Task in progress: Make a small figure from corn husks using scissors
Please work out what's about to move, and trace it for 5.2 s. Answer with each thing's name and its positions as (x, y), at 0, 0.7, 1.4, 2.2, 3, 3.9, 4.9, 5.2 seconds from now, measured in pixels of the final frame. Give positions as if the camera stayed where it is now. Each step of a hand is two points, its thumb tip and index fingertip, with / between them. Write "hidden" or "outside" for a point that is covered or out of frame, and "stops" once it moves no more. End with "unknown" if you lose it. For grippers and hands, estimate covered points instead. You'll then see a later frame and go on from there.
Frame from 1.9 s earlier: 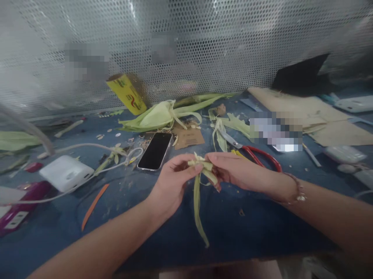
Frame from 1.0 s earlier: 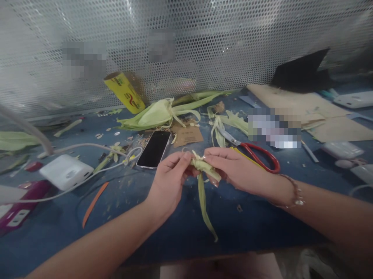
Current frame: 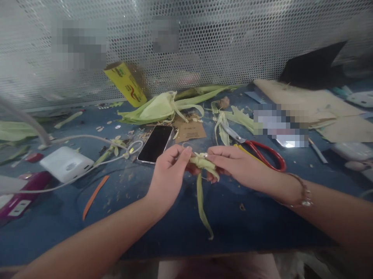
knotted corn husk figure: (202, 164) (205, 166) (202, 168) (200, 169) (207, 166) (206, 176) (204, 171) (205, 170)
left hand: (193, 150)/(193, 162) (196, 153)/(197, 163) (192, 152)/(192, 166) (191, 151)/(187, 166) (194, 153)/(196, 164) (202, 158)/(204, 160) (200, 157)/(199, 157) (201, 158)/(201, 157)
right hand: (203, 158)/(211, 171) (207, 165)/(216, 169) (205, 164)/(219, 171) (203, 166)/(219, 174) (212, 152)/(221, 161) (209, 160)/(209, 165) (211, 158)/(210, 163) (208, 158)/(207, 157)

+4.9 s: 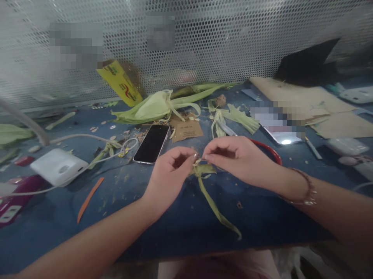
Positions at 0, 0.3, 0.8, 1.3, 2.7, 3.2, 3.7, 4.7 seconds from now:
knotted corn husk figure: (200, 170) (202, 170) (202, 171) (203, 171) (203, 172) (204, 172) (203, 171) (197, 161)
left hand: (196, 157)/(196, 156) (197, 157)/(197, 156) (197, 156)/(187, 152) (199, 160)/(185, 157) (194, 164)/(200, 165) (196, 163)/(201, 165) (190, 160)/(196, 165) (181, 154)/(186, 157)
right hand: (207, 157)/(206, 162) (204, 157)/(203, 156) (207, 159)/(197, 156) (206, 161)/(203, 168) (200, 160)/(201, 167) (197, 163)/(202, 167) (199, 157)/(202, 164) (269, 108)/(270, 114)

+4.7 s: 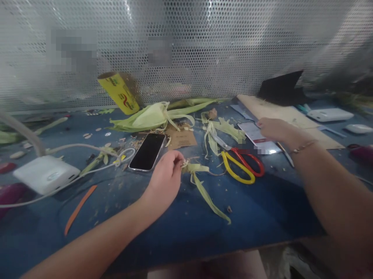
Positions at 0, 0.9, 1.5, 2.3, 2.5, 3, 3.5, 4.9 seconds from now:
knotted corn husk figure: (192, 168) (200, 178) (197, 177) (198, 177) (198, 178) (197, 178) (200, 174) (199, 172)
left hand: (177, 162)/(182, 164) (184, 168)/(191, 172) (183, 169)/(193, 175) (185, 167)/(192, 169) (183, 168)/(191, 171) (183, 168)/(191, 171) (190, 164)/(194, 172) (186, 163)/(188, 170)
right hand: (253, 122)/(254, 128) (203, 170)/(201, 174) (204, 170)/(201, 173) (203, 168)/(202, 173) (201, 168)/(201, 174) (201, 166)/(200, 173) (205, 167)/(203, 169) (204, 162)/(203, 168)

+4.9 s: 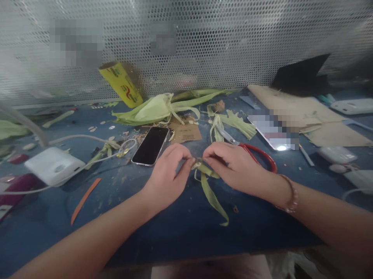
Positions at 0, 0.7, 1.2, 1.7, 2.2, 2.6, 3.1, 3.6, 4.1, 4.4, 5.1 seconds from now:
knotted corn husk figure: (203, 169) (207, 173) (209, 170) (202, 174) (202, 167) (200, 164) (201, 172) (201, 172) (199, 174) (201, 169) (182, 148)
red and yellow handled scissors: (244, 146) (244, 146) (244, 146) (244, 146) (244, 146) (244, 146) (244, 146) (244, 146) (244, 146) (244, 146) (241, 154)
left hand: (189, 159)/(191, 166) (195, 162)/(191, 173) (196, 162)/(190, 173) (201, 159)/(198, 169) (206, 165)/(198, 163) (202, 168)/(196, 163) (204, 163)/(199, 165) (202, 163)/(198, 165) (199, 161)/(199, 164) (194, 158)/(202, 166) (186, 151)/(180, 148)
right hand: (208, 158)/(208, 164) (211, 159)/(216, 167) (211, 159)/(219, 165) (203, 166)/(196, 161) (205, 156)/(202, 156) (202, 157)/(203, 159) (203, 160)/(204, 162) (202, 160)/(202, 163) (202, 161)/(201, 163) (205, 158)/(204, 159) (255, 159)/(263, 162)

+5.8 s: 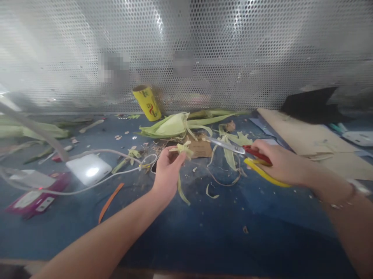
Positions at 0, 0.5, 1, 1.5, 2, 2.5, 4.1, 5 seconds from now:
knotted corn husk figure: (183, 150) (184, 151) (185, 152) (187, 152) (187, 153) (188, 153) (186, 152) (191, 154)
red and yellow handled scissors: (247, 155) (232, 168) (232, 167) (233, 166) (231, 164) (239, 161) (232, 162) (239, 164)
left hand: (186, 152)/(181, 150) (187, 155)/(180, 153) (188, 157)/(183, 154) (191, 157)/(185, 155) (191, 157)/(185, 155) (191, 157)/(184, 154) (191, 157)/(184, 155) (194, 158)/(189, 153)
right hand: (249, 161)/(255, 158) (234, 179)/(232, 166) unknown

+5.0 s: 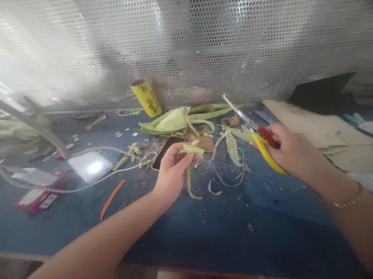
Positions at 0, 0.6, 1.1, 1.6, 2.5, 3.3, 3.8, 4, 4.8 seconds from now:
knotted corn husk figure: (191, 150) (209, 168) (218, 183) (221, 181) (215, 193) (217, 186) (220, 189) (225, 181) (219, 190)
red and yellow handled scissors: (242, 160) (247, 161) (257, 164) stops
left hand: (194, 154)/(188, 149) (208, 164)/(207, 164) (219, 181)/(220, 176) (221, 187)/(221, 176) (211, 173)/(210, 184) (202, 167)/(199, 183) (207, 178)/(207, 191) (216, 180)/(210, 179) (226, 191)/(220, 195)

